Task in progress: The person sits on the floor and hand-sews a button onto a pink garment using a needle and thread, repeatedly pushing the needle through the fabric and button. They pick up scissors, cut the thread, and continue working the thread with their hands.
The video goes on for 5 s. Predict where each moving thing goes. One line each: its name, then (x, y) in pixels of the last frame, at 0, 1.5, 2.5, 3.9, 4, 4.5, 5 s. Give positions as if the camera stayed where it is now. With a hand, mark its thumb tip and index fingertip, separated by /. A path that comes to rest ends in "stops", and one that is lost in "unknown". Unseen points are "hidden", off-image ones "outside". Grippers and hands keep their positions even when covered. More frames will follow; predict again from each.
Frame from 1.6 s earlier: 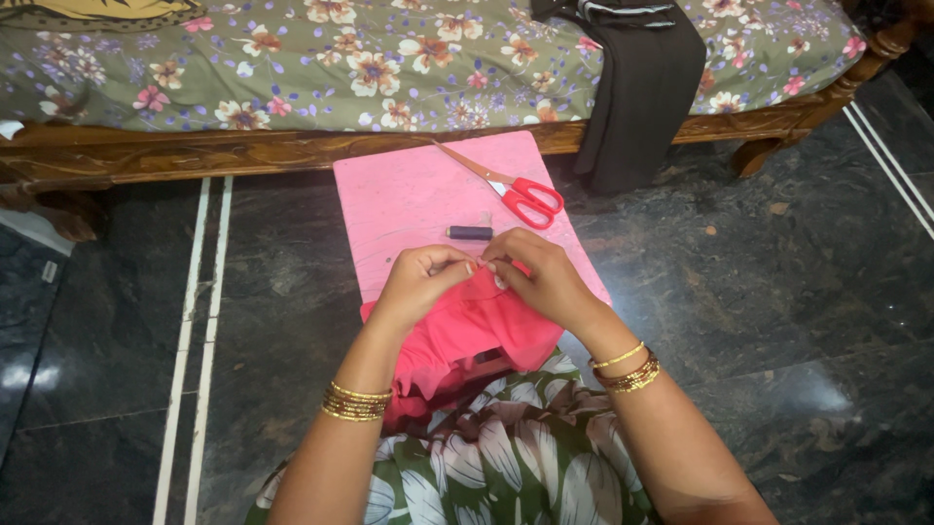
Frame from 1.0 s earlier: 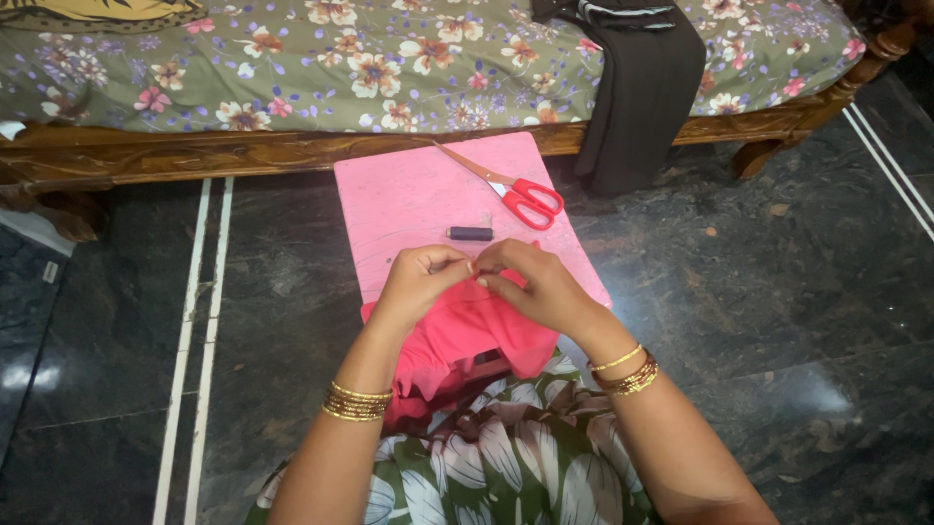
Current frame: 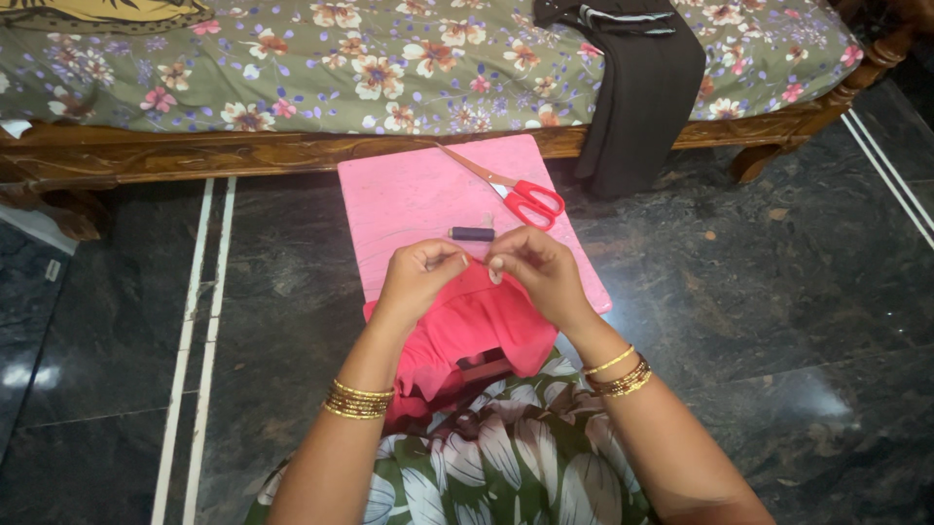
left hand: (465, 259)/(469, 258) (469, 263)/(476, 260) (472, 265)/(478, 263) (477, 270)/(482, 270) (475, 272)/(479, 271) (477, 269)/(481, 268) (485, 282)/(488, 269)
right hand: (495, 260)/(496, 257) (493, 269)/(488, 259) (498, 271)/(490, 264) (489, 269)/(481, 263) (487, 271)/(483, 268) (517, 235)/(512, 233) (521, 234)/(516, 232)

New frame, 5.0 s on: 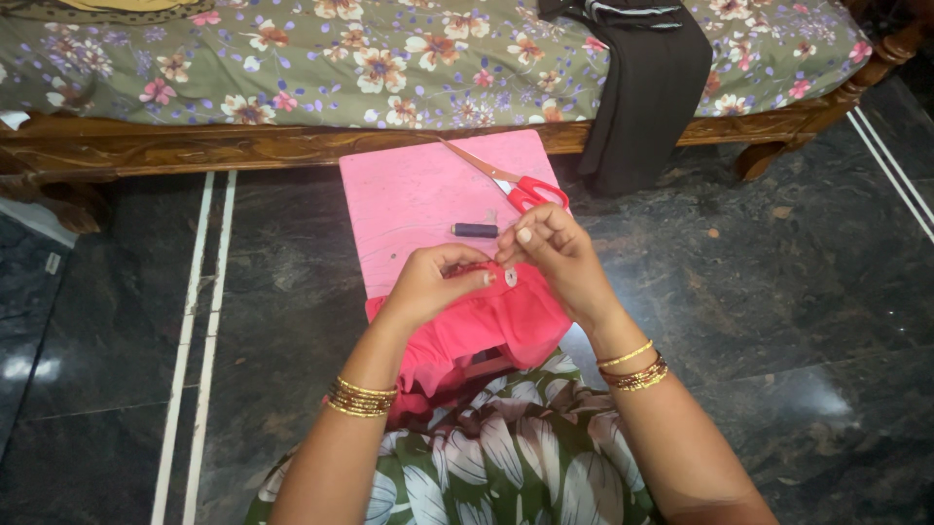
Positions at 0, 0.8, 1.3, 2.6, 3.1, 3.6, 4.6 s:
left hand: (486, 278)/(489, 266) (486, 278)/(482, 272) (487, 274)/(485, 267) (472, 266)/(473, 243) stops
right hand: (524, 230)/(519, 228) (508, 244)/(506, 239) (514, 236)/(510, 234) (505, 263)/(496, 253) stops

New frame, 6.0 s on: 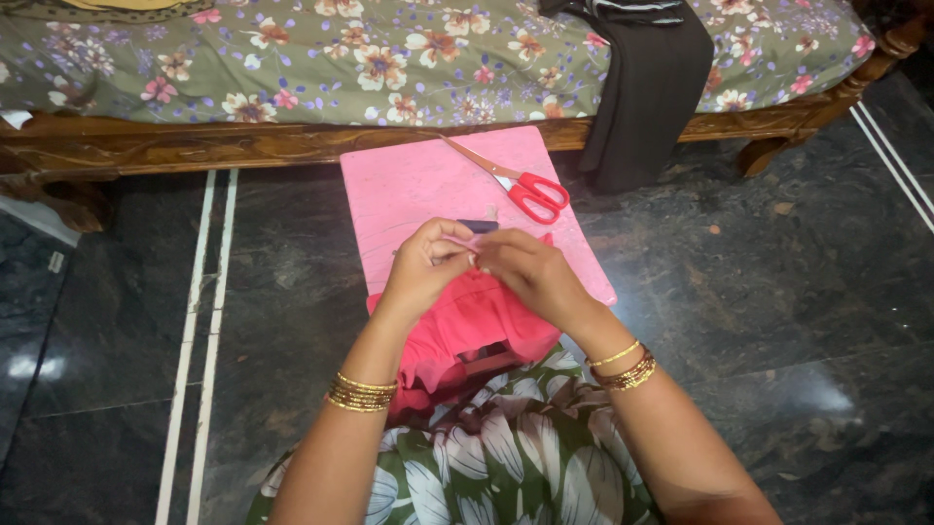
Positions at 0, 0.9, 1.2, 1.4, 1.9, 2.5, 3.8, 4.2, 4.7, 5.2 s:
left hand: (470, 258)/(468, 237) (471, 255)/(466, 235) (471, 256)/(466, 234) (472, 256)/(467, 235) (472, 256)/(468, 236) (472, 256)/(467, 234) (475, 260)/(467, 230) (475, 260)/(467, 231) (480, 265)/(473, 235) (485, 269)/(489, 249)
right hand: (489, 272)/(482, 261) (496, 256)/(498, 242) (502, 260)/(496, 253) (503, 263)/(495, 256) (505, 265)/(497, 259) (500, 262)/(495, 257) (497, 252)/(495, 252) (491, 259)/(487, 257) (518, 227)/(514, 228) (512, 227)/(506, 232)

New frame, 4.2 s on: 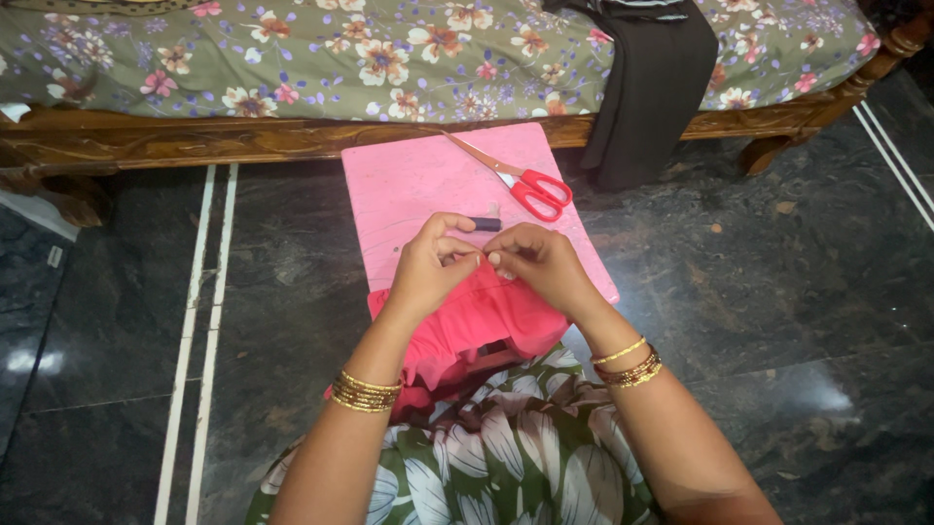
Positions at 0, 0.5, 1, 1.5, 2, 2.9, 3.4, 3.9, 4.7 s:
red-handled scissors: (514, 176) (514, 176) (514, 176) (514, 176) (514, 176) (514, 178) (518, 184) (521, 195) (476, 283)
pink garment with buttons: (474, 318) (477, 316) (477, 316) (476, 317) (476, 319) (478, 311) (477, 310) (477, 304) (450, 304)
left hand: (477, 257)/(469, 228) (482, 262)/(475, 232) (486, 266)/(491, 247) (484, 266)/(488, 258) (489, 266)/(487, 256) (448, 231)/(453, 234) (444, 230)/(444, 234) (444, 224)/(444, 228) (410, 204)/(411, 207)
right hand: (493, 257)/(489, 254) (520, 225)/(515, 226) (514, 225)/(508, 229) (515, 225)/(511, 230) (490, 232)/(486, 232) (523, 195)/(527, 178) (536, 199)/(544, 189) (548, 212)/(541, 207) (513, 294)/(499, 297)

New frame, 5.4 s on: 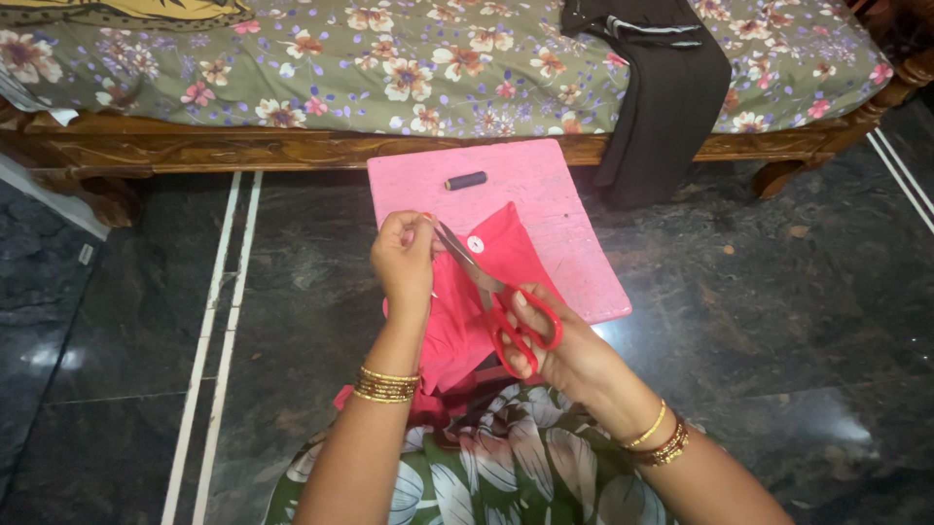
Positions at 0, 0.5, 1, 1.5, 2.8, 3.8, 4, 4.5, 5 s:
red-handled scissors: (490, 287) (482, 279) (481, 275) (483, 275) (479, 272) (518, 231) (551, 214) (537, 216) (536, 204)
pink garment with buttons: (460, 312) (459, 313) (459, 313) (459, 313) (457, 312) (474, 310) (485, 308) stops
left hand: (425, 216)/(428, 219) (429, 219)/(431, 220) (430, 219)/(431, 222) (429, 219)/(432, 220) (434, 219)/(437, 222) (437, 218)/(439, 220) (437, 217)/(439, 218) (458, 229)/(461, 229) (472, 243)/(477, 240)
right hand: (521, 294)/(513, 308) (512, 286)/(501, 296) (513, 278)/(500, 292) (515, 277)/(502, 295) (511, 276)/(496, 290) (537, 247)/(533, 250) (544, 233)/(567, 220) (540, 252)/(547, 240) (490, 236)/(484, 229)

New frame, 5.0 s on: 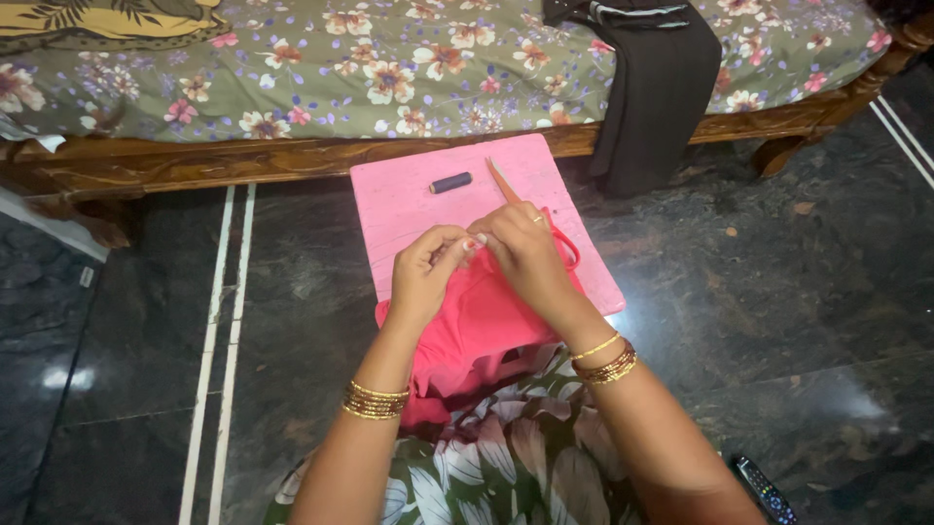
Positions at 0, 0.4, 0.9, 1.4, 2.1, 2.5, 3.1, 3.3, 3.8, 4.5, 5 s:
dark blue thread spool: (451, 182) (451, 182) (451, 182) (451, 182) (451, 182) (451, 182) (451, 182) (451, 182) (453, 186) (458, 213) (460, 245)
left hand: (465, 244)/(471, 240) (463, 240)/(467, 236) (445, 230)/(450, 226) (465, 246)/(466, 244) (453, 243)/(452, 244) (403, 237)/(346, 205) (438, 229)/(437, 223) (451, 230)/(445, 225) (448, 236)/(442, 229) (447, 230)/(428, 202) (446, 234)/(446, 232)
right hand: (482, 236)/(475, 230) (480, 245)/(477, 225) (484, 243)/(482, 237) (492, 249)/(481, 238) (495, 244)/(485, 232) (519, 219)/(515, 215) (553, 201)/(551, 198) (563, 194)/(558, 192) (478, 179)/(466, 172) (465, 220)/(459, 216) (472, 250)/(454, 250)

